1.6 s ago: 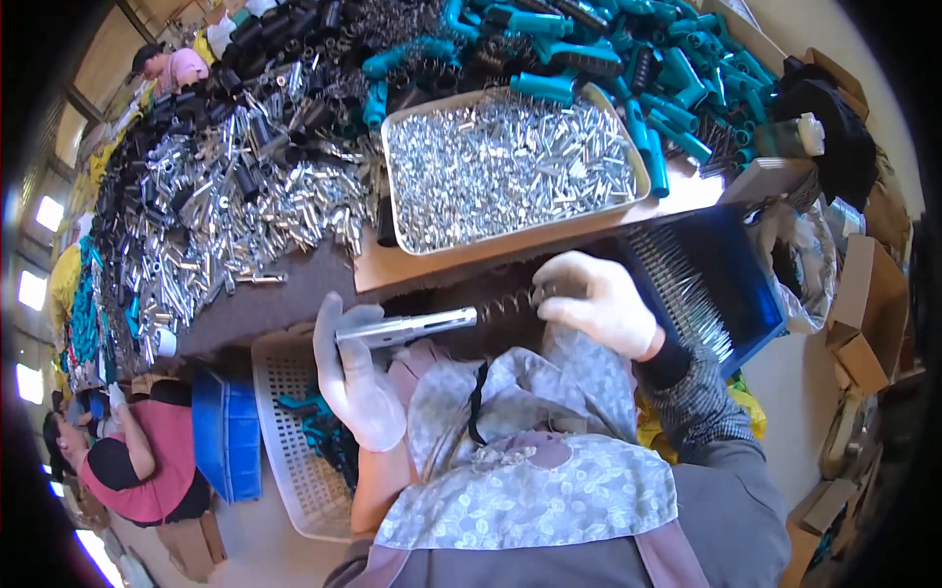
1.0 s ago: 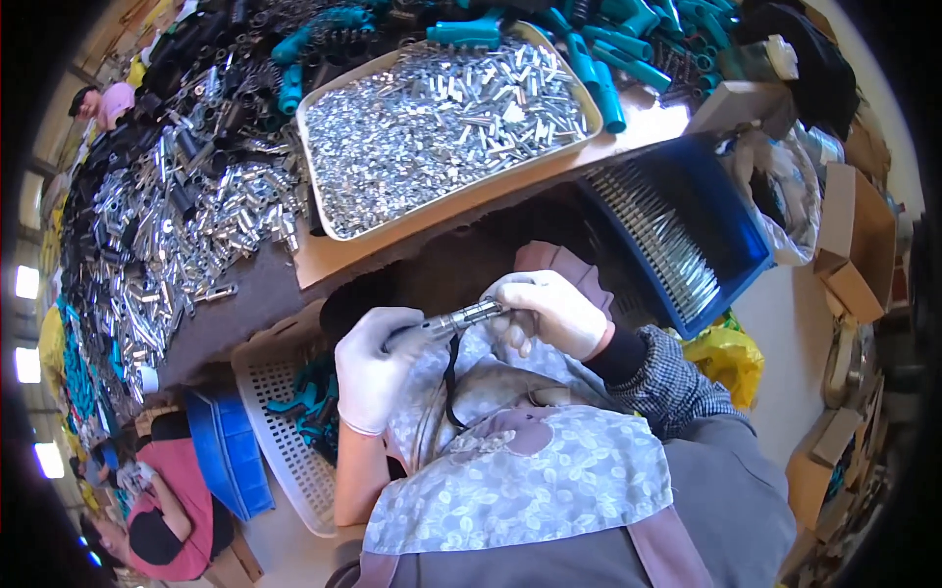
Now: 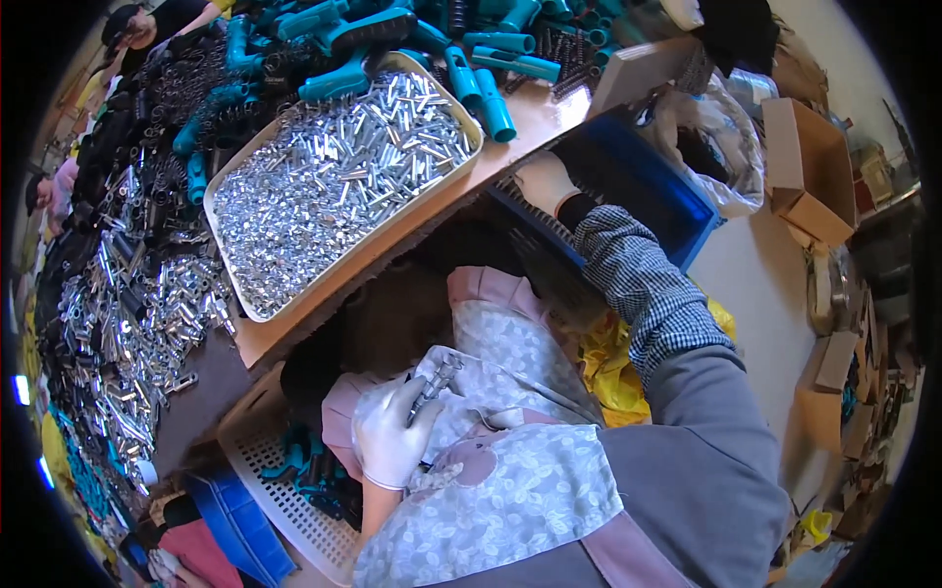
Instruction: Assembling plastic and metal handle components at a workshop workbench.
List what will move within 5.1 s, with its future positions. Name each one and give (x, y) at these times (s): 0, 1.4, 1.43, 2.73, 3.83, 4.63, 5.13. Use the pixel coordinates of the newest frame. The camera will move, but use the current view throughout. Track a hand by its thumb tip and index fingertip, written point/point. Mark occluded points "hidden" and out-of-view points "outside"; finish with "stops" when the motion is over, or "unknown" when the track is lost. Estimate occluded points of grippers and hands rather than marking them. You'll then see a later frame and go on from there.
slotted steel tube: (428, 391) (293, 398) (292, 398) (287, 404) (214, 376) (206, 339) (196, 376)
wide coil spring: hidden (292, 347) (291, 347) (295, 345) (213, 336) hidden hidden
steel firing pin rod: hidden (363, 390) (363, 389) (358, 397) (352, 382) (336, 389) (323, 371)
left hand: (431, 406)/(420, 384) (317, 409)/(295, 386) (316, 409)/(295, 386) (318, 413)/(297, 375) (234, 374)/(217, 360) (239, 345)/(241, 346) (285, 390)/(284, 372)
right hand: (516, 175)/(514, 175) (375, 399)/(359, 383) (376, 399)/(361, 383) (381, 369)/(367, 391) (383, 379)/(373, 395) (365, 382)/(357, 399) (361, 384)/(340, 385)

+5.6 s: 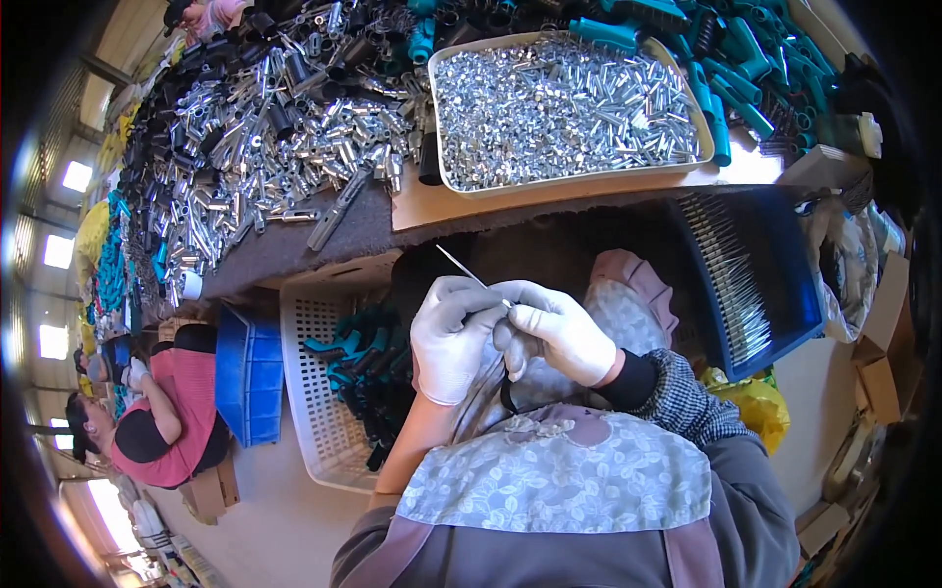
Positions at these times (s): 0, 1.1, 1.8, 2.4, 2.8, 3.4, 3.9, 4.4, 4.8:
slotted steel tube: (337, 212) (337, 212) (337, 212) (342, 199) (349, 214) (525, 337) (498, 317) (501, 331) (504, 338)
steel firing pin rod: (474, 278) (486, 304) (478, 295) (512, 277) (533, 262) (509, 260) (592, 280) (575, 295) (562, 312)
left hand: (497, 312)/(495, 301) (473, 305)/(473, 298) (462, 296)/(466, 290) (342, 208)/(326, 191) (350, 226)/(342, 211) (539, 354)/(541, 327) (501, 336)/(503, 300) (508, 350)/(512, 317) (504, 357)/(512, 323)
right hand: (515, 309)/(486, 299) (508, 307)/(499, 306) (502, 301)/(494, 295) (547, 277)/(532, 276) (569, 263)/(551, 265) (542, 262)/(531, 260) (614, 279)/(608, 269) (574, 309)/(566, 304) (557, 328)/(555, 314)

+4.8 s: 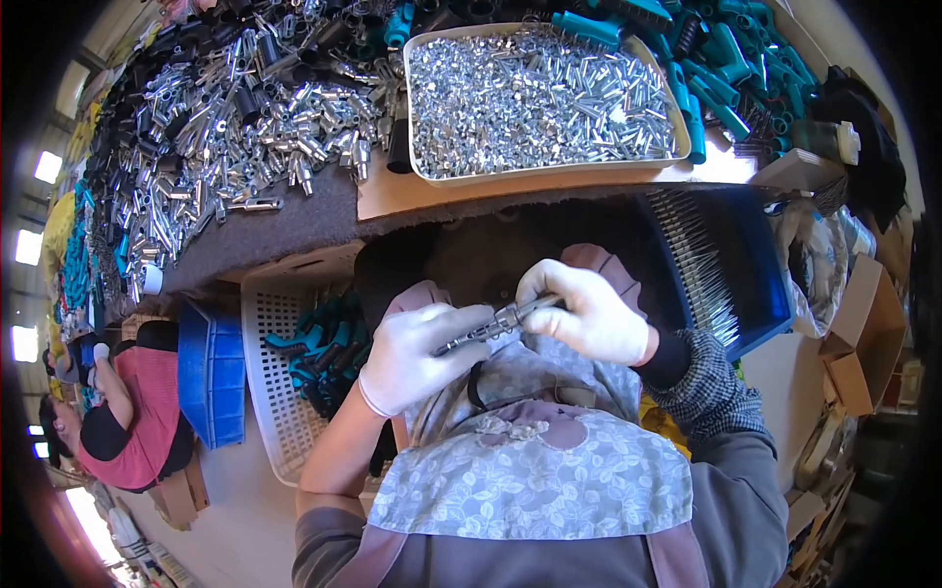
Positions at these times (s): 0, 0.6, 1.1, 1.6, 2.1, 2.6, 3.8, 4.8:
slotted steel tube: (474, 332) (484, 333) (478, 326) (486, 331) (494, 332) (467, 326) hidden hidden
teal slotted plastic sleeve: (695, 131) (695, 131) (695, 131) (691, 124) (733, 138) (567, 306) (509, 355) (481, 322)
left hand: (473, 352)/(481, 317) (485, 352)/(485, 317) (477, 345)/(475, 308) (479, 349)/(475, 320) (485, 353)/(485, 321) (473, 348)/(471, 309) (521, 377)/(525, 329) (488, 344)/(484, 292)
right hand: (528, 322)/(525, 307) (539, 297)/(492, 283) (592, 228)/(557, 210) (676, 151)/(690, 129) (727, 138)/(735, 132) (580, 332)/(566, 295) (517, 364)/(497, 324) (503, 312)/(502, 295)

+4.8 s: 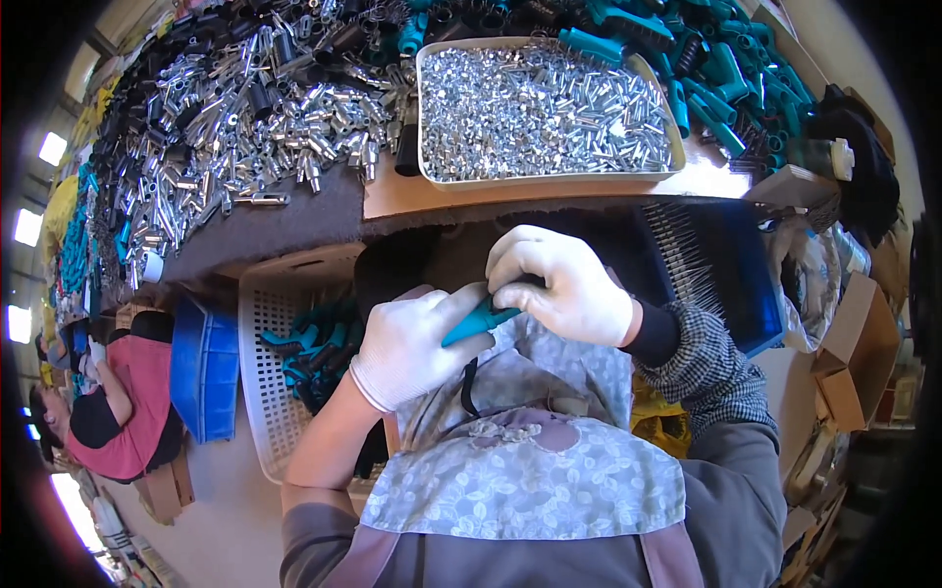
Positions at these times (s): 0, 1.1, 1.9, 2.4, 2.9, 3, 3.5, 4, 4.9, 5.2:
teal slotted plastic sleeve: (480, 319) (510, 296) (490, 299) (477, 320) (471, 309) (484, 314) (486, 309) (507, 306) (439, 254) (436, 273)
small metal insert: hidden (498, 108) (504, 245) hidden hidden hidden (497, 309) (514, 308) (444, 264) (452, 281)
left hand: (485, 343)/(483, 293) (485, 332)/(488, 283) (472, 331)/(467, 284) (478, 341)/(475, 258) (473, 336)/(474, 257) (479, 339)/(482, 262) (478, 338)/(473, 258) (491, 344)/(491, 299) (446, 304)/(431, 264) (454, 327)/(439, 285)
right hand: (501, 312)/(501, 294) (497, 120)/(503, 114) (512, 242)/(500, 240) (490, 311)/(494, 296) (487, 303)/(490, 294) (488, 297)/(491, 291) (501, 329)/(489, 297) (497, 132)/(504, 120) (455, 288)/(466, 273) (442, 304)/(435, 265)

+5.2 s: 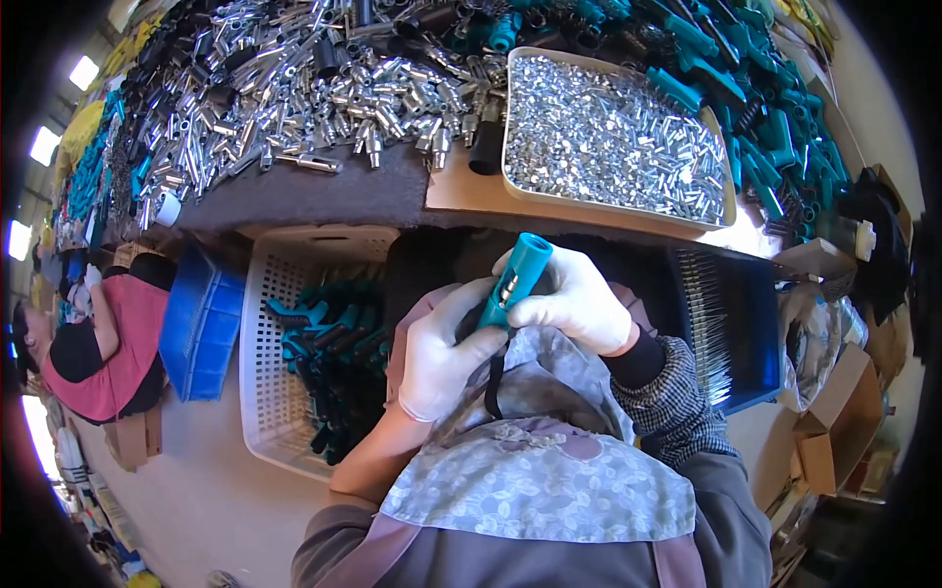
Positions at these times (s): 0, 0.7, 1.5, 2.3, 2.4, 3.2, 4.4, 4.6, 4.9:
slotted steel tube: hidden (411, 369) (449, 408) (492, 396) (492, 396) hidden hidden hidden hidden
teal slotted plastic sleeve: (514, 282) (404, 284) (499, 336) (523, 347) (523, 347) (530, 325) (547, 300) (554, 296) (532, 294)
black grip sleeve: (487, 147) (477, 136) (541, 268) (546, 302) (546, 303) (512, 344) (529, 319) (534, 313) (513, 313)
left hand: (501, 336)/(491, 291) (387, 313)/(416, 281) (476, 355)/(506, 331) (513, 336)/(535, 316) (513, 337)/(535, 315) (510, 366)/(514, 317) (539, 337)/(520, 284) (549, 339)/(526, 293) (523, 336)/(510, 290)
right hand: (504, 313)/(498, 271) (483, 128)/(487, 130) (575, 244)/(536, 226) (573, 291)/(540, 251) (572, 297)/(541, 256) (807, 542)/outside (766, 171)/(771, 177) (749, 151)/(749, 150) (766, 131)/(762, 111)

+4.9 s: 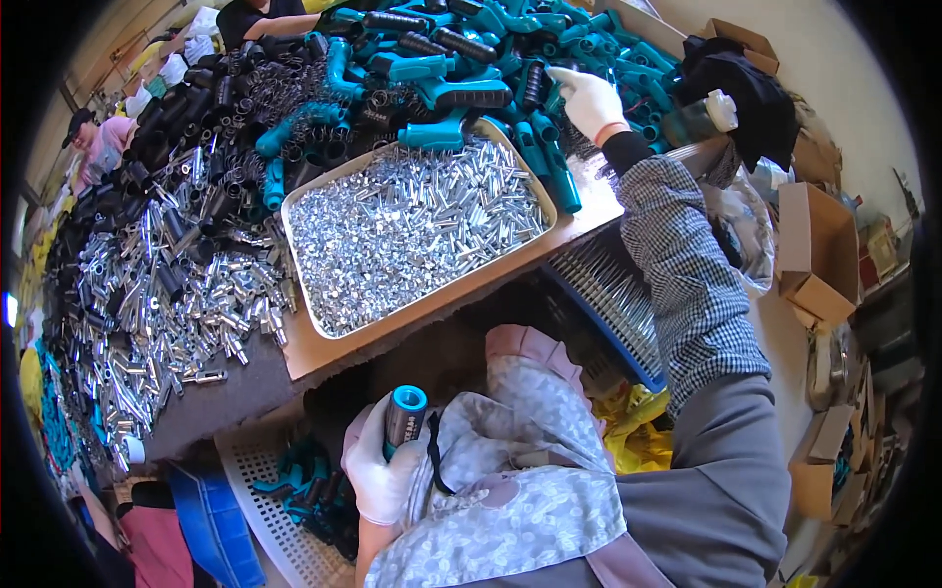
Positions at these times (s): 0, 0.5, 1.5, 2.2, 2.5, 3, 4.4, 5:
slotted steel tube: hidden hidden hidden hidden hidden hidden (253, 469) (159, 459)
teal slotted plastic sleeve: (409, 400) (427, 390) (399, 402) (402, 402) (403, 413) (392, 469) (350, 449) (224, 460)
black grip sleeve: (403, 423) (419, 414) (395, 425) (395, 425) (402, 416) (408, 454) (382, 442) (262, 453)
narrow dark coil spring: hidden (496, 209) (403, 381) (407, 375) (424, 365) hidden hidden hidden
teal pistol-grip handle: hidden hidden hidden (599, 54) (507, 377) (460, 421) (462, 437) (366, 429)
left hand: (419, 440)/(393, 405) (435, 439)/(403, 390) (411, 451)/(388, 394) (425, 448)/(379, 403) (422, 445)/(381, 396) (409, 484)/(387, 432) (341, 448)/(337, 425) (169, 434)/(170, 410)
right hand: (564, 89)/(550, 73) (507, 216)/(492, 218) (459, 250)/(431, 201) (599, 77)/(602, 52) (496, 377)/(472, 340) (471, 446)/(431, 415) (425, 444)/(407, 429) (458, 412)/(387, 471)

